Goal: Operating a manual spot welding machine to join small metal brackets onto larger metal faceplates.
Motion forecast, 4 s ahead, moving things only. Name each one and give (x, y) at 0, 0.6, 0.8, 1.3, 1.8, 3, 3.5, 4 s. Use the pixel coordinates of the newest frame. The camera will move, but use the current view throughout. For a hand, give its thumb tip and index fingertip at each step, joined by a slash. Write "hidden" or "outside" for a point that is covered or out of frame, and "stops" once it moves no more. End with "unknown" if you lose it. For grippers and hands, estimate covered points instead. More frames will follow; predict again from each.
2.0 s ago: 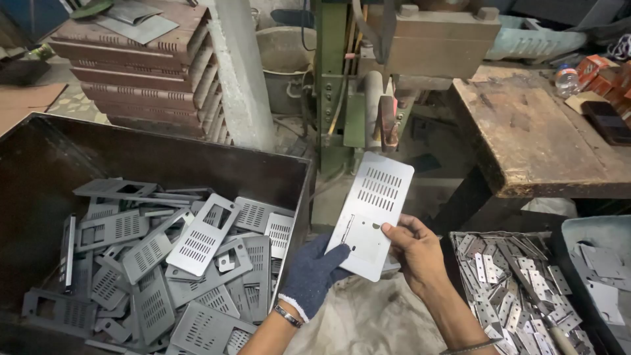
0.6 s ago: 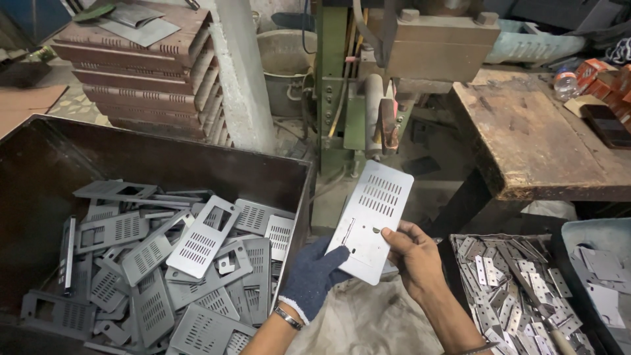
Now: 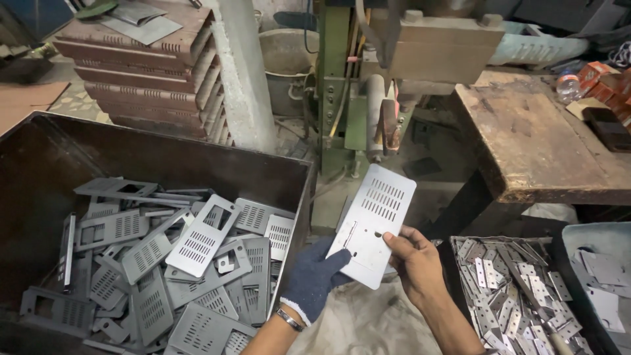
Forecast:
vented metal faceplate with cover: (372, 226) (431, 164) (409, 137) (403, 138) (401, 140) (404, 123) (404, 137) (406, 126)
left hand: (345, 252)/(352, 242) (405, 195)/(407, 185) (388, 155)/(395, 149) (385, 144)/(387, 139) (384, 148)/(385, 140) (387, 149)/(385, 136) (391, 142)/(391, 136) (389, 144)/(388, 132)
right hand: (389, 235)/(388, 229) (452, 173)/(451, 165) (429, 131)/(429, 132) (422, 121)/(422, 123) (423, 124)/(421, 121) (425, 111)/(423, 110) (428, 112)/(423, 110) (429, 109)/(430, 109)

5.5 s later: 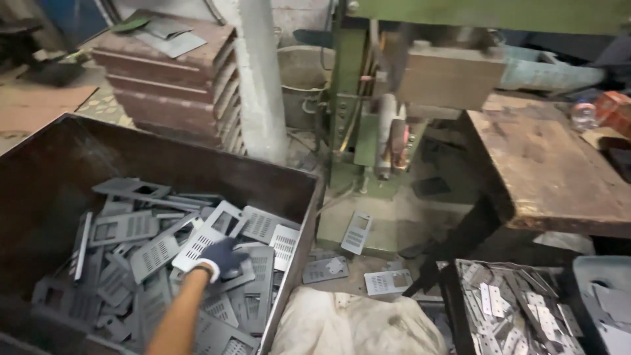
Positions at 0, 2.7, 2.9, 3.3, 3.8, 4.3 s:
vented metal faceplate with window: hidden hidden hidden hidden (368, 140) (412, 217)
left hand: (249, 253)/(237, 243) (196, 205)/(199, 202) (246, 220)/(250, 204) (279, 222)/(272, 206) (331, 172)/(336, 166) (414, 248)/(424, 236)

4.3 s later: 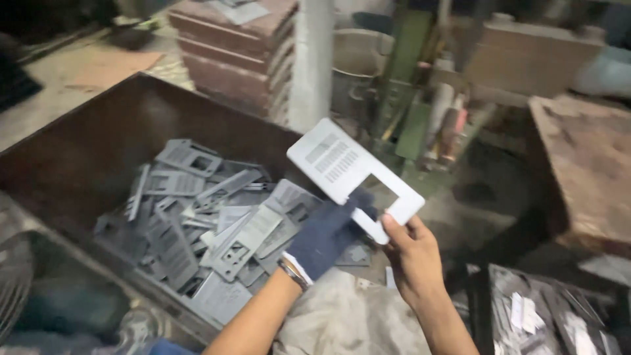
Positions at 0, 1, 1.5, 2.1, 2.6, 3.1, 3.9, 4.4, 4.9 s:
vented metal faceplate with window: (355, 180) (319, 189) (323, 197) (321, 194) (315, 188) (316, 190) (310, 188) stops
small metal hinge bracket: hidden hidden (399, 204) (345, 216) (337, 207) stops
left hand: (354, 210)/(366, 198) (322, 212)/(326, 198) (325, 221)/(330, 210) (324, 224)/(329, 213) (314, 214)/(319, 202) (309, 211)/(318, 204) (302, 205)/(305, 197) (304, 207)/(311, 203) (306, 208)/(314, 204)
right hand: (387, 219)/(382, 211) (449, 261)/(468, 258) (410, 207)/(407, 200) (351, 224)/(348, 204) (364, 219)/(374, 209) (362, 226)/(361, 222) (357, 221)/(354, 214) (360, 219)/(357, 211) (363, 218)/(359, 209)

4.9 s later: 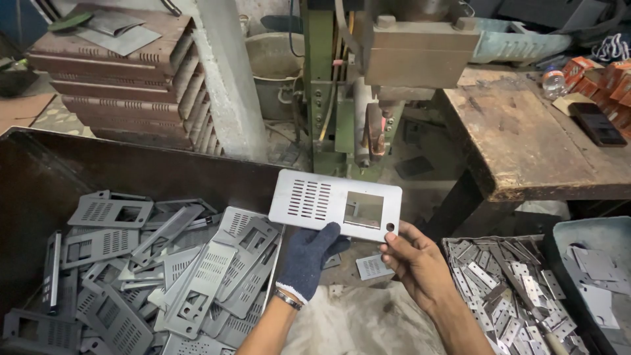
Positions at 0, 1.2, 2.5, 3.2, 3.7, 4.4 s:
vented metal faceplate with window: (335, 205) (351, 140) (346, 122) (358, 122) (356, 126) (338, 119)
small metal hinge bracket: (361, 225) (383, 154) (381, 135) (390, 134) (393, 133) (366, 130)
left hand: (332, 226)/(339, 222) (353, 156)/(351, 148) (330, 131)/(326, 128) (338, 127)/(335, 125) (336, 126)/(335, 125) (312, 127)/(311, 125)
right hand: (391, 235)/(385, 225) (419, 162)/(419, 164) (412, 135)/(410, 137) (422, 137)/(421, 139) (422, 136)/(419, 137) (396, 133)/(396, 133)

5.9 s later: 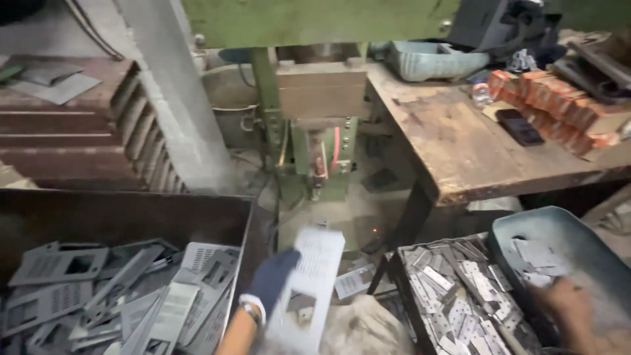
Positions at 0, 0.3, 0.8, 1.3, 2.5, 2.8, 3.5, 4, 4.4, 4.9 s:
vented metal faceplate with window: (308, 288) (313, 286) (326, 282) (342, 276) (346, 230) (346, 233) (337, 236) stops
small metal hinge bracket: hidden hidden hidden (328, 305) (326, 257) (324, 258) (318, 251) (317, 252) stops
small square metal cover plate: hidden (546, 291) (572, 274) (451, 225) (347, 261) (345, 265) (337, 257) stops
right hand: (528, 274)/(554, 282) (567, 295)/(591, 305) (571, 296)/(582, 291) (468, 242)/(466, 231) (356, 263)/(367, 248) (352, 266)/(363, 254) (352, 245)/(358, 230) stops

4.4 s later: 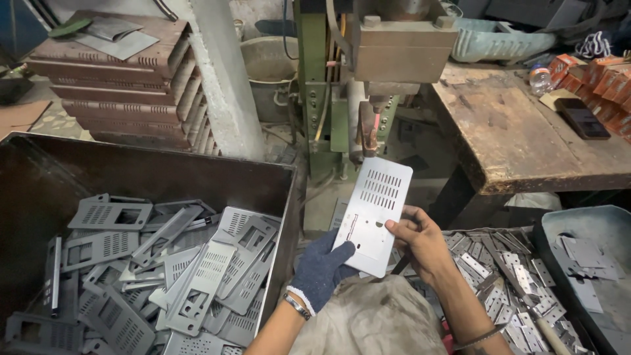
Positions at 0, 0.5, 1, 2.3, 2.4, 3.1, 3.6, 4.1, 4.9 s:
vented metal faceplate with window: (373, 216) (373, 217) (372, 219) (405, 164) (397, 144) (376, 136) (379, 133) (378, 130) (377, 148)
small metal hinge bracket: (352, 229) (353, 231) (352, 232) (380, 177) (373, 154) (356, 133) (359, 133) (359, 135) (354, 164)
small square metal cover plate: (372, 237) (371, 238) (372, 238) (404, 186) (397, 162) (380, 137) (384, 137) (382, 136) (376, 167)
left hand: (350, 244)/(357, 233) (343, 239)/(353, 233) (351, 246)/(356, 232) (381, 198)/(387, 184) (378, 174)/(383, 162) (362, 144)/(365, 139) (366, 148)/(371, 146) (347, 142)/(356, 153) (343, 132)/(344, 158)
right hand: (390, 223)/(394, 211) (390, 225)/(395, 212) (389, 225)/(393, 213) (428, 170)/(431, 154) (418, 143)/(420, 131) (395, 118)/(398, 120) (399, 120)/(400, 115) (400, 119)/(400, 118) (400, 144)/(402, 127)

